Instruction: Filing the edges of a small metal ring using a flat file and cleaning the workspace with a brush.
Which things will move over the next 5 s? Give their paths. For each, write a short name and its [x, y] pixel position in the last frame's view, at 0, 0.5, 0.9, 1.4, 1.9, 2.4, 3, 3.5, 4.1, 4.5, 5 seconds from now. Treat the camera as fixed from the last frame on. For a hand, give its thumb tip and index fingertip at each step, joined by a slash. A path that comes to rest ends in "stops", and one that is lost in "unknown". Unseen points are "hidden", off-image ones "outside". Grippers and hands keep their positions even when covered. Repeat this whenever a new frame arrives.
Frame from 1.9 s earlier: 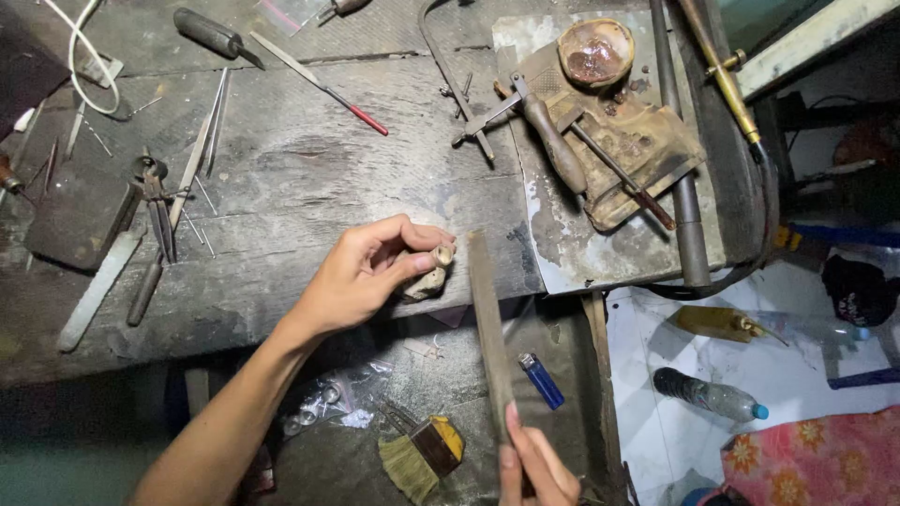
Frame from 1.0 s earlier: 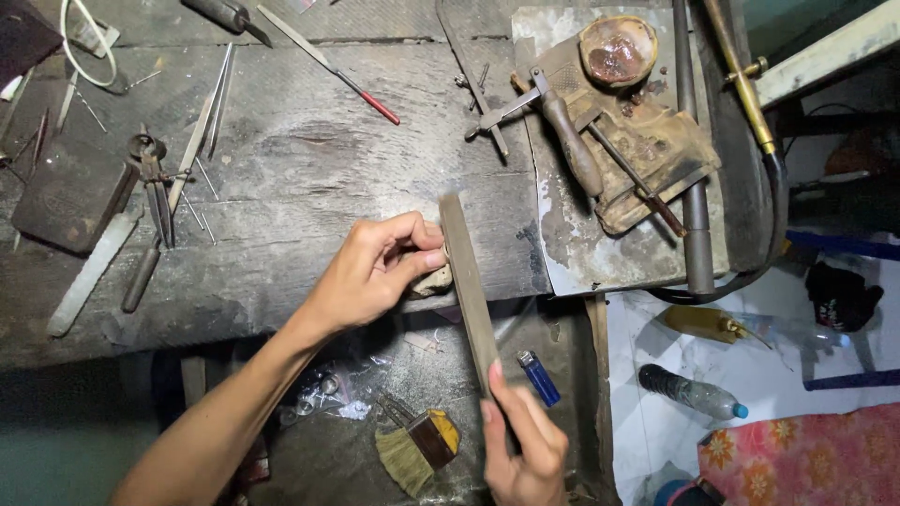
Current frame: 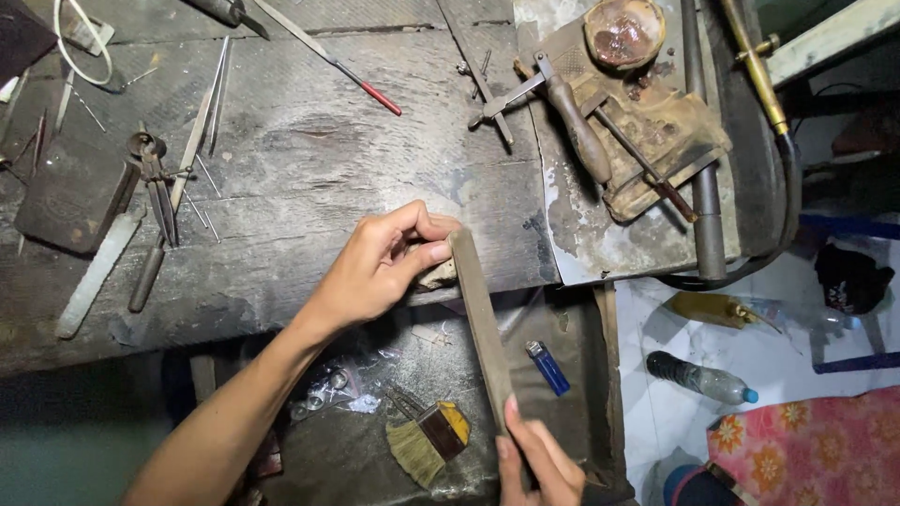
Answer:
large flat file: [484, 330] [439, 158] [488, 348] [428, 127] [481, 320] [494, 204] [439, 161] [488, 359] [481, 220] [470, 277] [488, 298]
left hand: [447, 249]/[433, 252] [446, 246]/[437, 245] [446, 250]/[453, 244] [443, 257]/[436, 251] [447, 253]/[430, 254] [447, 253]/[429, 257] [441, 256]/[432, 252] [443, 251]/[448, 249] [443, 258]/[446, 254] [447, 255]/[430, 258] [444, 257]/[431, 258]
right hand: [505, 433]/[504, 405] [470, 277]/[471, 236] [510, 446]/[506, 412] [459, 258]/[455, 220] [491, 421]/[500, 387] [503, 329]/[520, 290] [471, 282]/[466, 248] [507, 454]/[504, 424] [490, 345]/[507, 306] [484, 378]/[494, 341] [500, 410]/[514, 372]

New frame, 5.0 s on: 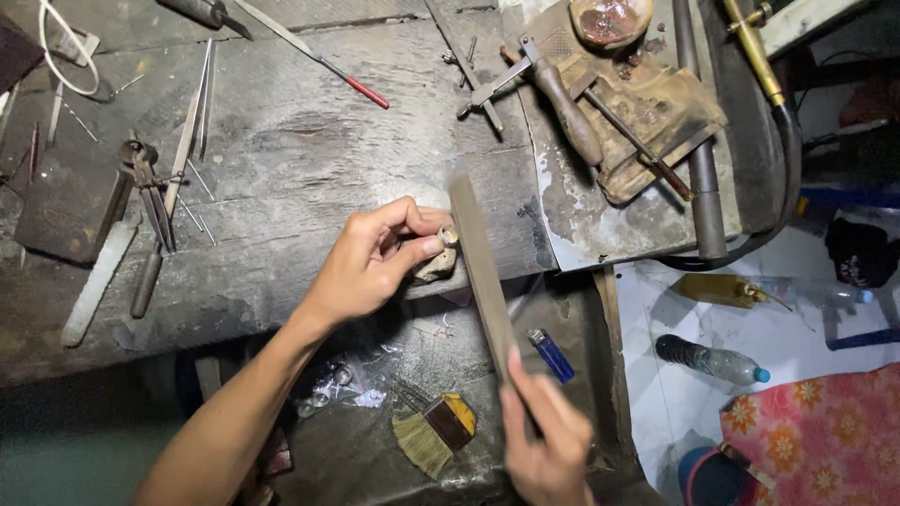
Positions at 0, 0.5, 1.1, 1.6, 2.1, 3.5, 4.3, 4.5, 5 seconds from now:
large flat file: [485, 284] [433, 160] [463, 244] [493, 288] [420, 121] [450, 225] [456, 228] [416, 128] [481, 306]
left hand: [439, 245]/[426, 247] [445, 245]/[423, 251] [442, 244]/[433, 245] [440, 244]/[443, 240] [441, 244]/[427, 246] [441, 242]/[430, 245] [440, 242]/[427, 244] [438, 249]/[430, 242] [441, 244]/[424, 246]
right hand: [502, 394]/[513, 357] [460, 278]/[467, 234] [486, 352]/[492, 313] [510, 402]/[519, 369] [454, 251]/[457, 208] [470, 334]/[480, 297] [476, 339]/[484, 303] [450, 250]/[448, 213] [498, 405]/[508, 368]

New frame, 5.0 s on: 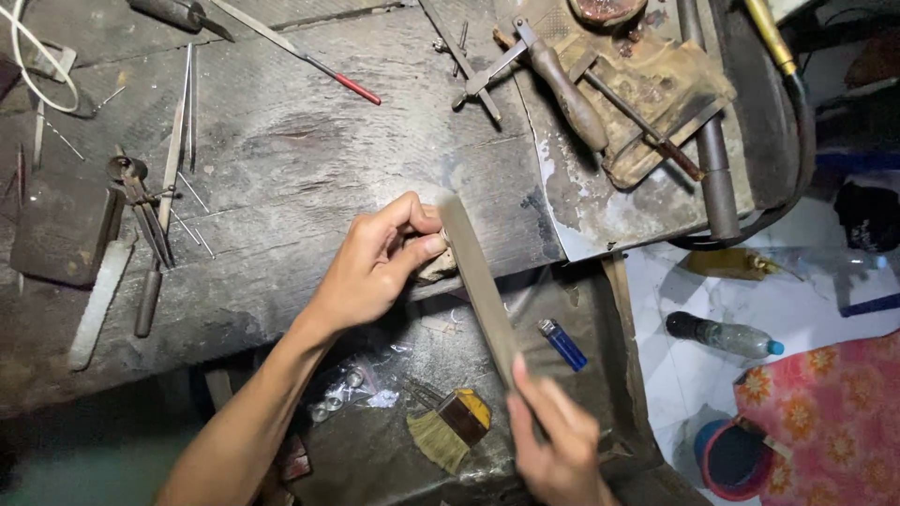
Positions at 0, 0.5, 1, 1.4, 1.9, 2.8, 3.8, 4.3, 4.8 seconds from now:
small silver ring: [443, 236] [450, 238] [446, 237] [442, 237] [414, 344] [422, 337] [385, 338] [371, 273] [448, 254]
large flat file: [487, 302] [496, 242] [413, 140] [537, 306] [562, 321] stops
red-handled needle file: [301, 55] [301, 55] [301, 55] [301, 55] [301, 55] [301, 55] [301, 55] [284, 52] [506, 325]
left hand: [441, 241]/[424, 245] [440, 245]/[442, 240] [440, 250]/[433, 240] [426, 250]/[421, 216] [399, 350]/[403, 331] [423, 355]/[429, 324] [392, 348]/[396, 320] [374, 283]/[375, 254] [443, 255]/[453, 243]
right hand: [510, 401]/[517, 364] [516, 364]/[531, 324] [454, 248]/[446, 210] [542, 374]/[562, 342] [453, 382]/[463, 347] [432, 348]/[428, 339] [389, 362]/[406, 344] [318, 96]/[315, 69] [531, 377]/[520, 349]

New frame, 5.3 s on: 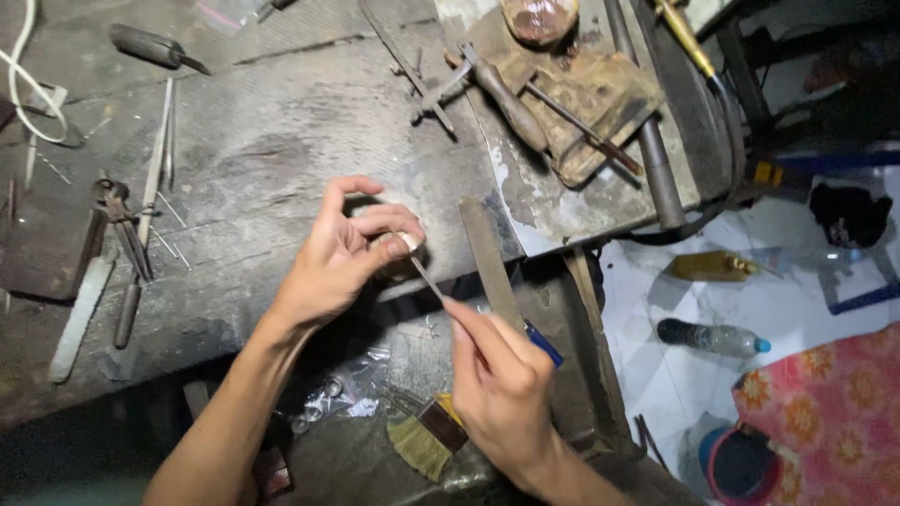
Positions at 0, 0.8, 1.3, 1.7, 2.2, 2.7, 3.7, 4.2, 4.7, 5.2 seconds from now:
red-handled needle file: [442, 299] [432, 265] [422, 252] [418, 253] [451, 311] [454, 295] [433, 263] [454, 310] [430, 256] [437, 267]
left hand: [405, 246]/[379, 201] [407, 244]/[365, 209] [409, 246]/[364, 213] [408, 247]/[363, 214] [403, 242]/[350, 226] [407, 241]/[353, 230] [403, 244]/[361, 226] [408, 247]/[366, 225] [407, 246]/[366, 225] [405, 243]/[350, 227]
right hand: [457, 323]/[442, 304] [452, 287]/[434, 281] [436, 271]/[424, 258] [435, 276]/[420, 264] [473, 343]/[470, 319] [464, 321]/[465, 301] [462, 285]/[441, 269] [471, 337]/[461, 316] [455, 275]/[437, 265] [459, 298]/[449, 270]

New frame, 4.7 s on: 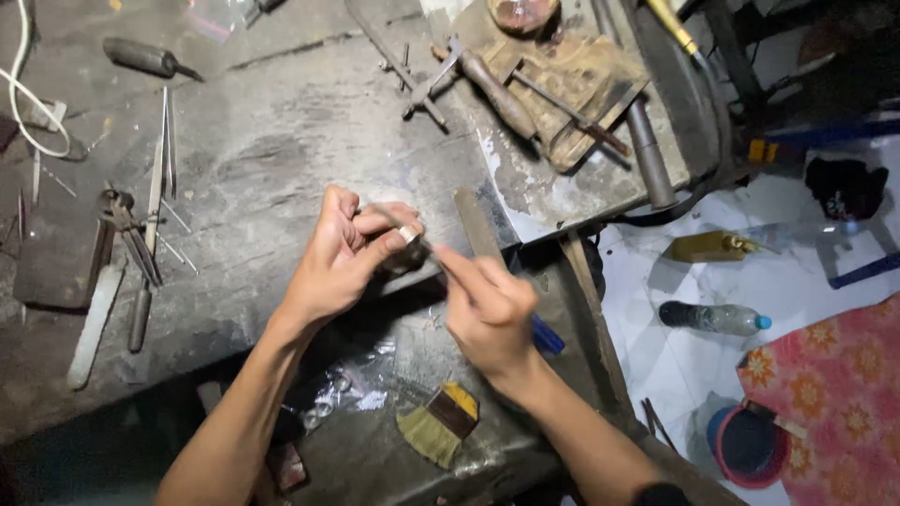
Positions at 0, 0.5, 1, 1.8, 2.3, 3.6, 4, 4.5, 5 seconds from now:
red-handled needle file: [426, 246] [434, 257] [474, 311] [474, 293] [463, 294] [442, 273] [432, 256] [424, 245] [449, 259]
left hand: [404, 238]/[362, 220] [401, 235]/[347, 222] [405, 236]/[404, 223] [405, 247]/[410, 233] [410, 239]/[415, 226] [400, 238]/[369, 215] stops
right hand: [451, 263]/[433, 253] [457, 285]/[445, 258] [499, 346]/[487, 321] [493, 320]/[483, 295] [482, 321]/[468, 302] [458, 302]/[452, 276] [449, 278]/[437, 265] [450, 266]/[431, 257] [476, 277]/[463, 271]

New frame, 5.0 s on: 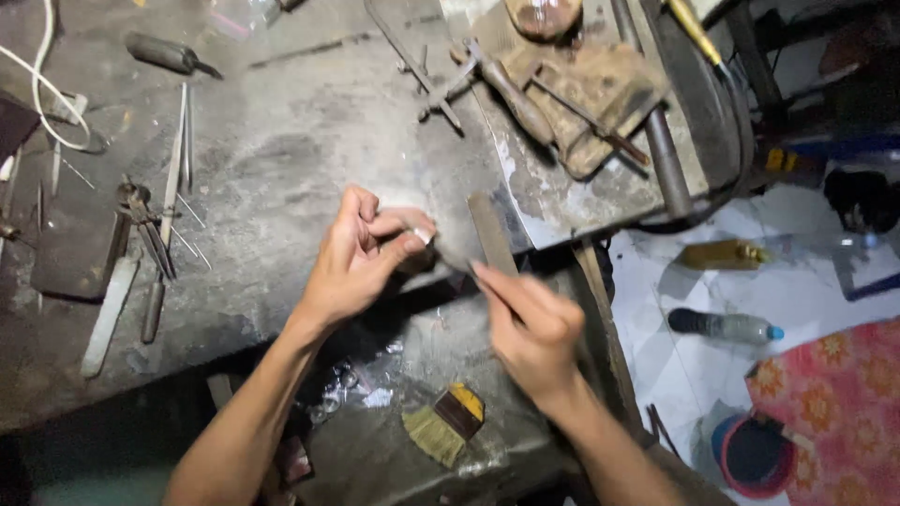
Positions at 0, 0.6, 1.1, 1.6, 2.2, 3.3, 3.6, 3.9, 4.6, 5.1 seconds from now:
small silver ring: [423, 235] [422, 234] [415, 231] [334, 321] [359, 358] [341, 382] [335, 389] [369, 404] [365, 408] [359, 400]
red-handled needle file: [461, 266] [451, 264] [512, 305] [403, 150] [373, 128] stops
yellow-handled brush: [444, 422] [444, 422] [444, 422] [444, 422] [438, 432] [423, 378] [414, 336] [351, 160] [455, 222] [474, 259]
left hand: [424, 237]/[383, 220] [419, 238]/[378, 222] [410, 235]/[362, 220] [345, 347]/[341, 315] [368, 376]/[355, 364] [386, 392]/[383, 373] [323, 404]/[337, 403] [379, 420]/[386, 411] [370, 424]/[358, 410] [362, 411]/[337, 392]
right hand: [488, 284]/[475, 278] [475, 286]/[462, 280] [524, 318]/[514, 308] [428, 157]/[414, 145] [444, 447]/[443, 400] [414, 387]/[430, 366] [431, 369]/[437, 355] [384, 170]/[334, 168] [507, 211]/[432, 235] [491, 290]/[470, 257]

